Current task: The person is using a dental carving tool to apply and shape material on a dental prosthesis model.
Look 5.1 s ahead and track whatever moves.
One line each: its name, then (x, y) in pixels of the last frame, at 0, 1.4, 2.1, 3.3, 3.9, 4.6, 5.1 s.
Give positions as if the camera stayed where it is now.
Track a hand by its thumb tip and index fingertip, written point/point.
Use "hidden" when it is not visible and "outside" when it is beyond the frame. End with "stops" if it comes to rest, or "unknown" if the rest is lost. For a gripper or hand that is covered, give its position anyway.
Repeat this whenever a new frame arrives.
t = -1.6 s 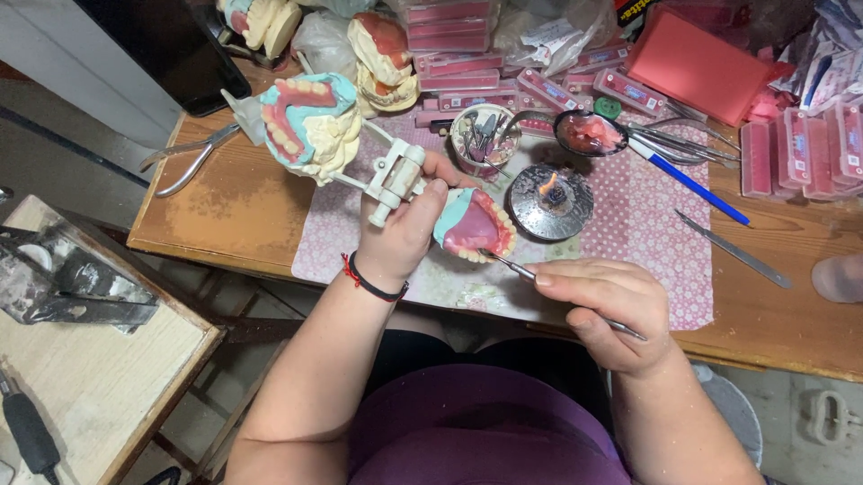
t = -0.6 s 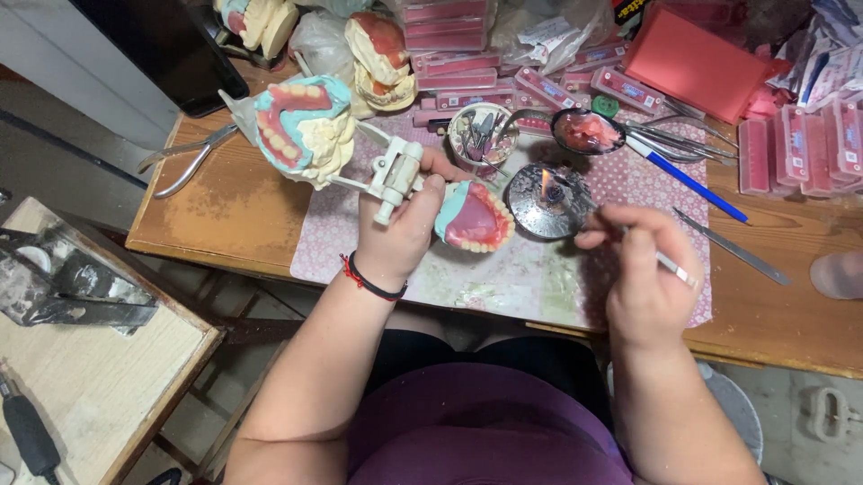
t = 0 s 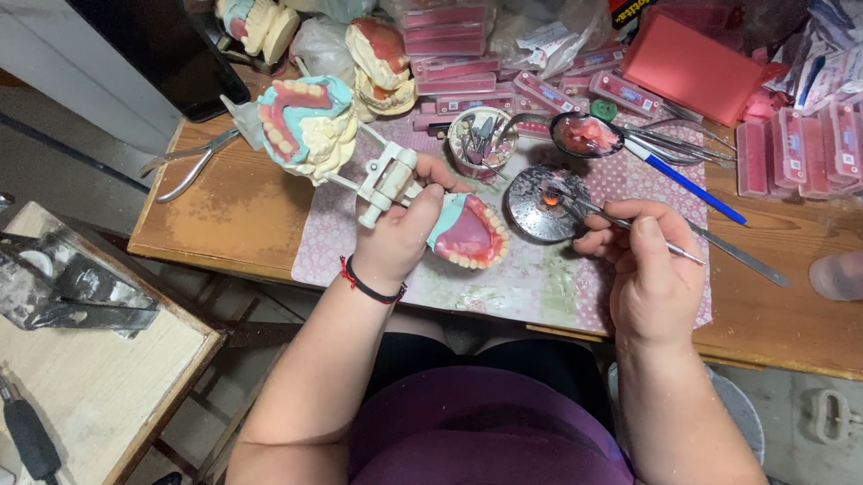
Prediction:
white hinged articulator with denture models: (387, 179) (394, 178) (393, 175) (394, 174) (397, 171) stops
metal wax carving tool: (630, 228) (637, 226) (578, 273) (578, 279) (585, 275) (589, 265) (633, 216)
right hand: (646, 220)/(612, 209) (648, 217)/(631, 215) (591, 286)/(558, 270) (593, 291)/(562, 276) (596, 283)/(562, 272) (605, 274)/(571, 259) (652, 207)/(627, 207)

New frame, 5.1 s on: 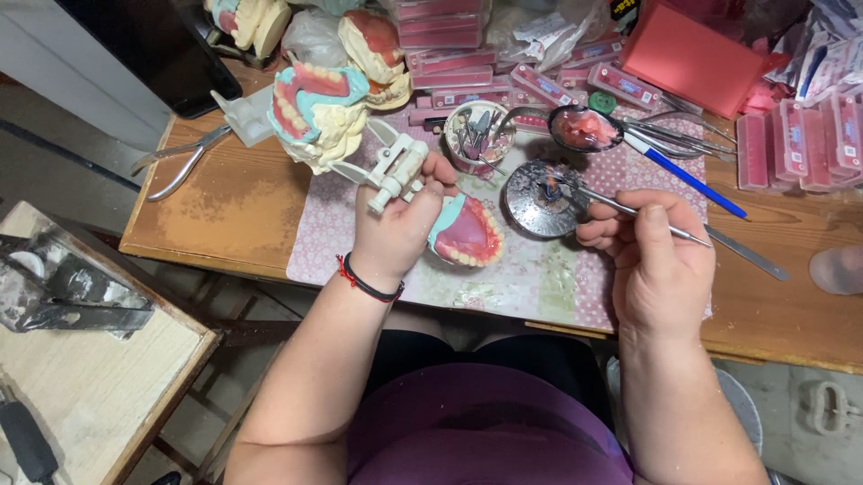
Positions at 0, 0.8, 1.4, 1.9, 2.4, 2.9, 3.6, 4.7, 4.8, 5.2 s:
white hinged articulator with denture models: (396, 170) (400, 168) (404, 170) (397, 167) (402, 166) (408, 164) (410, 159) stops
metal wax carving tool: (631, 212) (632, 214) (591, 263) (587, 267) (585, 272) (581, 277) (582, 276) (577, 275) (577, 277) (576, 284)
left hand: (436, 183)/(450, 180) (436, 184)/(453, 182) (442, 188)/(455, 182) (439, 185)/(454, 178) (437, 187)/(452, 180) (435, 191)/(454, 181) (440, 192)/(459, 182) (442, 196)/(465, 185) stops
right hand: (651, 203)/(625, 203) (650, 208)/(626, 205) (608, 265)/(573, 258) (599, 277)/(567, 267) (595, 280)/(570, 270) (586, 287)/(560, 277) (593, 280)/(563, 273) (590, 280)/(563, 273) (591, 282)/(564, 273) (587, 293)/(556, 280)

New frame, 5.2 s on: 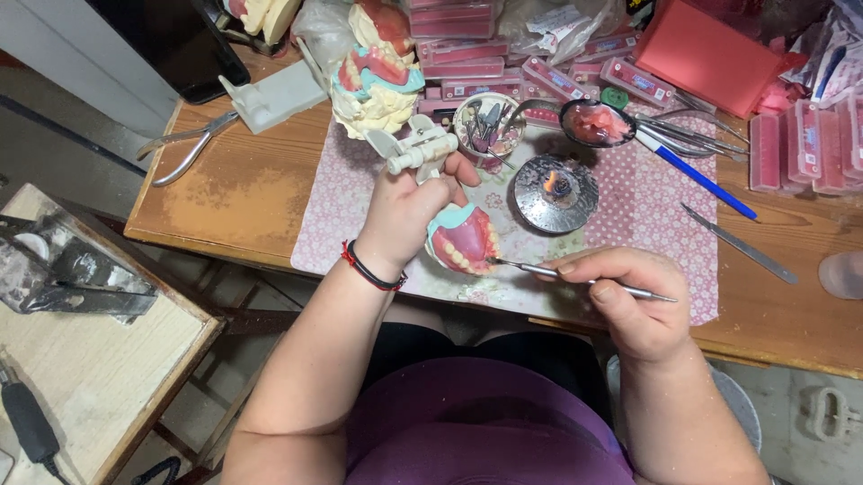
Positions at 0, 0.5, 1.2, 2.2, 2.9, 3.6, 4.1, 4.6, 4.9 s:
metal wax carving tool: (584, 280) (580, 279) (632, 215) (634, 214) (634, 215) (579, 270) (580, 276) (578, 274) (573, 271)
right hand: (596, 289)/(563, 275) (602, 293)/(567, 272) (649, 208)/(626, 205) (656, 209)/(630, 207) (654, 212)/(629, 209) (590, 278)/(564, 270) (589, 279)/(561, 276) (587, 279)/(558, 273) (580, 280)/(554, 272)

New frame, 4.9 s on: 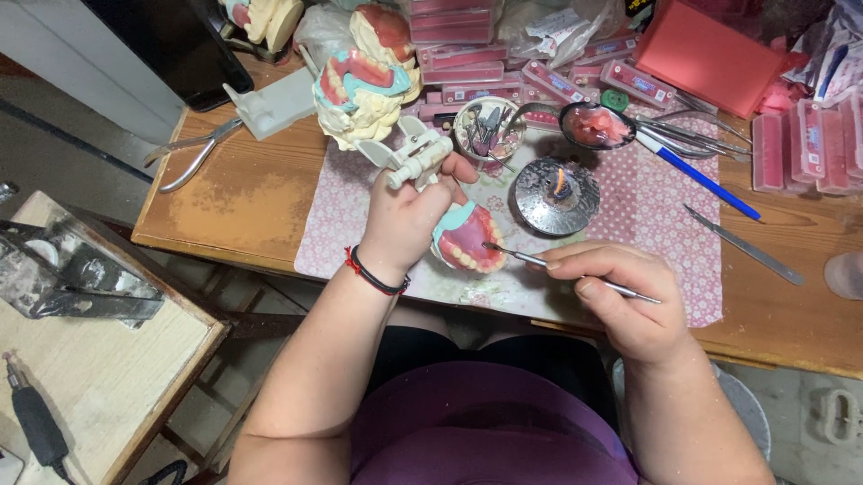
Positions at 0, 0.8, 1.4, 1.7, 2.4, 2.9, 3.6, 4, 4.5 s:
white hinged articulator with denture models: (419, 156) (426, 161) (418, 161) (417, 161) (411, 165) (408, 170) stops
metal wax carving tool: (573, 273) (570, 281) (582, 281) (583, 284) (581, 297) (633, 217) stops
right hand: (580, 282)/(554, 274) (577, 292)/(553, 282) (595, 296)/(566, 285) (594, 298)/(566, 287) (595, 318)/(558, 297) (654, 210)/(625, 209) stops

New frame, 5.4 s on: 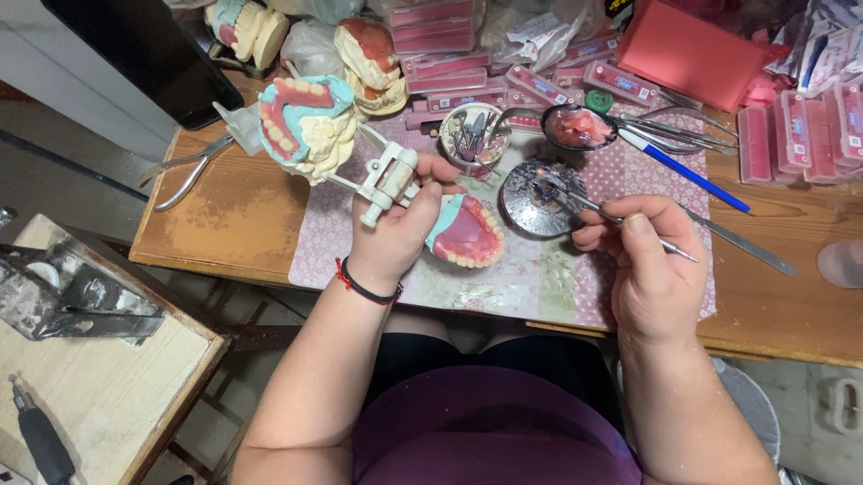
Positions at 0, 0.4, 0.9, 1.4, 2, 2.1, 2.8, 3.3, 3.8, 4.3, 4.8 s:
metal wax carving tool: (622, 222) (622, 226) (567, 286) (560, 281) (562, 288) (563, 284) (570, 286) (574, 294) (570, 300) (559, 303) (543, 304)
right hand: (631, 216)/(613, 211) (628, 223)/(613, 214) (577, 300)/(545, 283) (568, 291)/(541, 277) (567, 302)/(539, 284) (568, 299)/(541, 278) (575, 302)/(548, 283) (579, 308)/(554, 292) (573, 315)/(551, 296) (560, 320)/(538, 302) (546, 331)/(525, 303)

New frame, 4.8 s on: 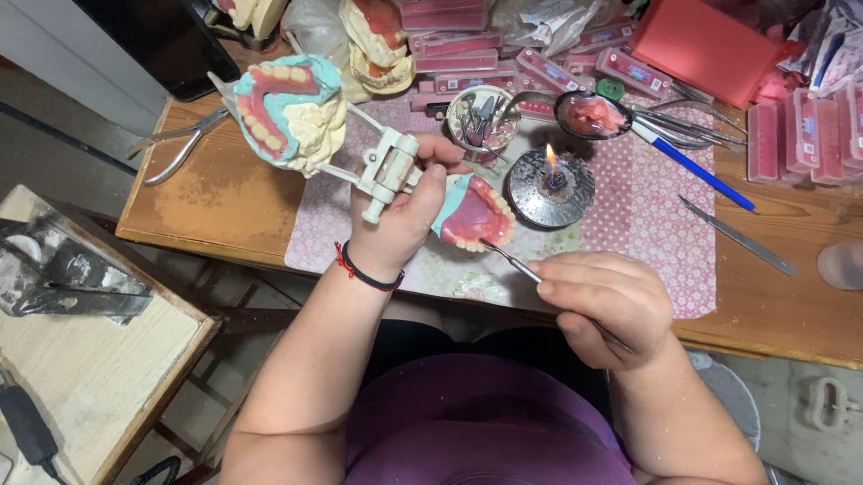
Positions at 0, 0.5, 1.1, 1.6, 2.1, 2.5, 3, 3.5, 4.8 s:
white hinged articulator with denture models: (388, 168) (393, 173) (398, 172) (394, 171) (396, 171) (399, 169) (413, 164) (421, 155) (438, 110)
metal wax carving tool: (557, 294) (552, 284) (557, 276) (555, 280) (549, 283) (560, 280) (553, 268) (688, 172) (640, 192)
left hand: (443, 167)/(459, 156) (446, 167)/(461, 160) (447, 169)/(461, 162) (444, 167)/(459, 159) (445, 170)/(460, 161) (447, 172)/(462, 164) (452, 184)/(470, 171) (451, 182)/(471, 177) (476, 152)/(479, 143)
right hand: (560, 321)/(537, 292) (555, 308)/(532, 278) (557, 292)/(535, 271) (554, 297)/(532, 276) (548, 300)/(526, 280) (557, 295)/(534, 277) (560, 287)/(541, 275) (688, 169)/(682, 158) (663, 181)/(638, 184)

